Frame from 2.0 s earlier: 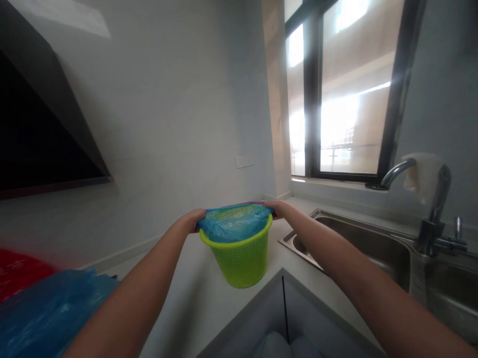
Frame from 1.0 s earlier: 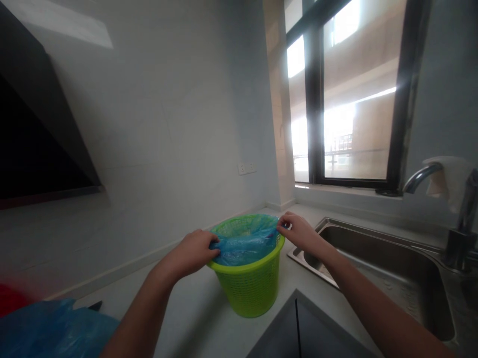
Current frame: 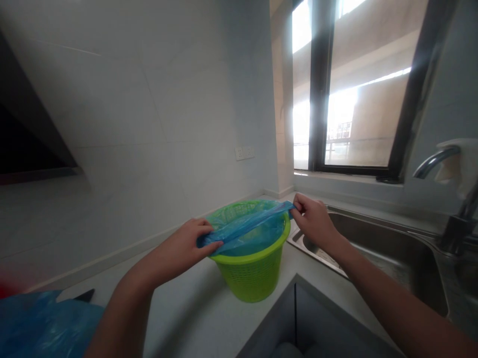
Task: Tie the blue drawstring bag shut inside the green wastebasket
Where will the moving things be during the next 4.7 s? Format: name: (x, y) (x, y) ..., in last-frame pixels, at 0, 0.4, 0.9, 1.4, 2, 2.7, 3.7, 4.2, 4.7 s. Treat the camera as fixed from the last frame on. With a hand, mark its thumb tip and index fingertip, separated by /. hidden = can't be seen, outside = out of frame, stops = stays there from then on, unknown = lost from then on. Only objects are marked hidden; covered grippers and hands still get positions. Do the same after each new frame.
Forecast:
blue drawstring bag: (246, 229) (244, 226) (245, 229) (245, 236) (242, 240) (245, 231) (246, 231) (256, 229) (252, 228)
left hand: (221, 242)/(218, 243) (206, 225)/(205, 221) (207, 222)/(208, 229) (220, 258)/(214, 245) (217, 272)/(214, 273) (219, 255)/(211, 265) unknown
right hand: (293, 210)/(302, 215) (287, 224)/(291, 225) (289, 242)/(293, 238) (292, 233)/(291, 236) (291, 253)/(294, 261) (286, 244)/(292, 249) (285, 227)/(288, 236) (291, 212)/(295, 216) (293, 214)/(293, 200)

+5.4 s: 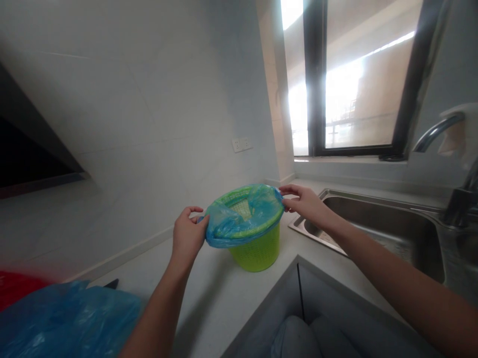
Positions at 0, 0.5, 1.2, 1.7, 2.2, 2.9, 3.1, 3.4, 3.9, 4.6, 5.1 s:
blue drawstring bag: (244, 217) (243, 222) (249, 216) (249, 214) (241, 218) (243, 211) (246, 210) (244, 221) (247, 207) (247, 211) (244, 200)
left hand: (211, 215)/(204, 213) (195, 218)/(195, 221) (211, 218)/(212, 221) (208, 223)/(210, 217) (200, 216)/(199, 212) (204, 213)/(195, 221) (207, 212)/(202, 219) (216, 215)/(214, 225) (195, 210)/(190, 219) (209, 224)/(211, 201) (194, 211)/(185, 206)
right hand: (283, 203)/(277, 192) (285, 202)/(284, 204) (290, 197)/(298, 209) (285, 191)/(282, 193) (282, 207)/(282, 207) (281, 204)/(291, 205) (280, 199)/(289, 201) (275, 204)/(282, 212) (288, 191)/(297, 196) (288, 196)/(287, 199) (296, 185)/(300, 186)

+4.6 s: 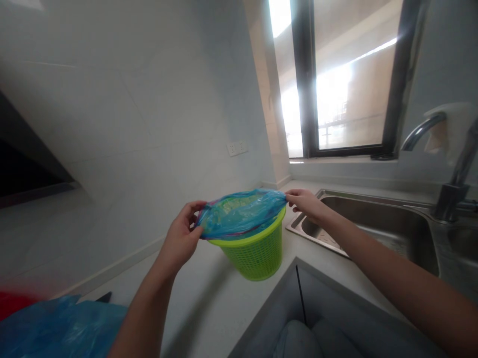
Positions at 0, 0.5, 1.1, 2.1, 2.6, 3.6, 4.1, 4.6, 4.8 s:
blue drawstring bag: (243, 215) (240, 204) (241, 213) (241, 215) (244, 208) (239, 213) (244, 208) (242, 211) (247, 211)
left hand: (205, 230)/(207, 206) (190, 217)/(181, 212) (199, 211)/(194, 206) (181, 212)/(173, 209) (191, 215)/(185, 213) (187, 219)/(169, 201) (186, 214)/(183, 214) (189, 209)/(189, 218) (192, 210)/(192, 220)
right hand: (284, 198)/(282, 201) (291, 187)/(295, 188) (286, 191)/(288, 197) (294, 193)/(295, 195) (298, 173)/(298, 172) (301, 195)/(296, 185) (304, 176)/(299, 173) (300, 185)/(296, 182) (302, 175)/(303, 179)

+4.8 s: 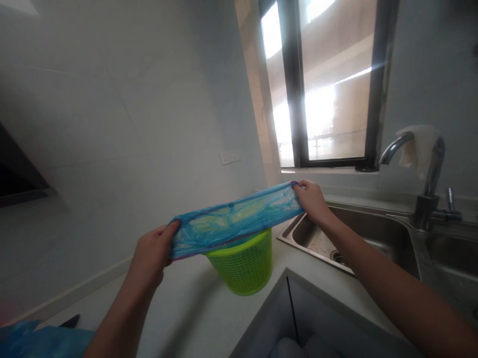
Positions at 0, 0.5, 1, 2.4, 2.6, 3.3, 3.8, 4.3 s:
blue drawstring bag: (237, 221) (235, 218) (232, 222) (230, 242) (230, 237) (235, 227) stops
left hand: (180, 220)/(179, 231) (181, 224)/(177, 229) (172, 229)/(165, 227) unknown
right hand: (292, 186)/(293, 189) (289, 186)/(288, 183) (297, 192)/(297, 190) (282, 271)/(285, 257) (269, 234)/(278, 236) (283, 194)/(286, 201) (277, 197)/(277, 194) (277, 197)/(276, 197)

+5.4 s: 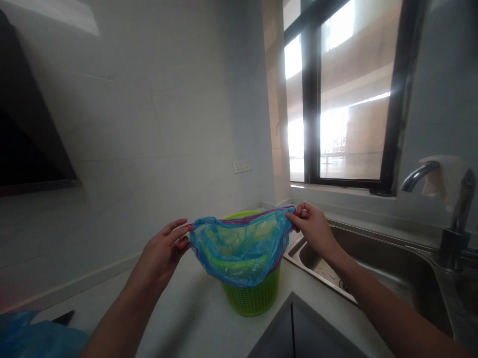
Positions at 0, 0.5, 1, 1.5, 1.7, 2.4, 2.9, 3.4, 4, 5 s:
blue drawstring bag: (241, 248) (242, 250) (243, 248) (244, 242) (245, 239) (246, 238) (246, 234) (247, 239) (249, 238) (245, 242)
left hand: (192, 229)/(188, 221) (196, 230)/(191, 223) (191, 230)/(186, 224) (189, 230)/(185, 225) (189, 232)/(184, 226) (188, 235)/(182, 230) (185, 234)/(178, 231) (197, 236)/(193, 233) (195, 236)/(193, 246) (196, 236)/(192, 244)
right hand: (285, 214)/(298, 218) (284, 216)/(285, 220) (289, 217)/(289, 216) (299, 202)/(300, 208) (303, 202)/(304, 199) (301, 204)/(307, 204) (303, 203)/(302, 205) (307, 199)/(311, 199) (304, 199)/(307, 201) (292, 230)/(294, 226)

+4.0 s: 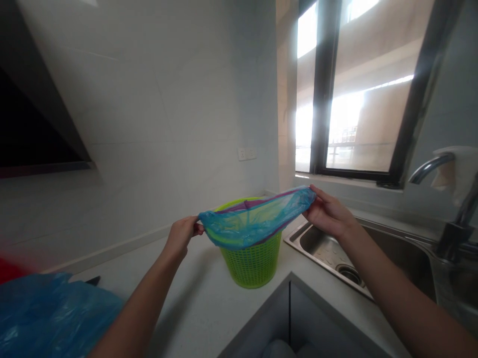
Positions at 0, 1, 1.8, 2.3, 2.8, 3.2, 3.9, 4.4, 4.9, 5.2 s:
blue drawstring bag: (252, 222) (249, 226) (256, 214) (256, 217) (254, 232) (252, 216) (250, 215) (256, 241) (256, 243) (252, 241)
left hand: (202, 218)/(201, 227) (203, 218)/(199, 225) (191, 215)/(184, 224) (187, 217)/(196, 199) (202, 215)/(186, 235) (167, 205)/(171, 196) (131, 192)/(135, 184) (251, 181)/(253, 184) (262, 185)/(256, 187) (256, 189)/(254, 187)
right hand: (308, 187)/(311, 189) (294, 216)/(296, 213) (317, 189)/(323, 191) (307, 194)/(307, 184) (303, 195)/(296, 192) (321, 180)/(326, 180) (336, 167)/(336, 174) (267, 175)/(266, 180) (255, 189)/(256, 204) (252, 187)/(256, 204)

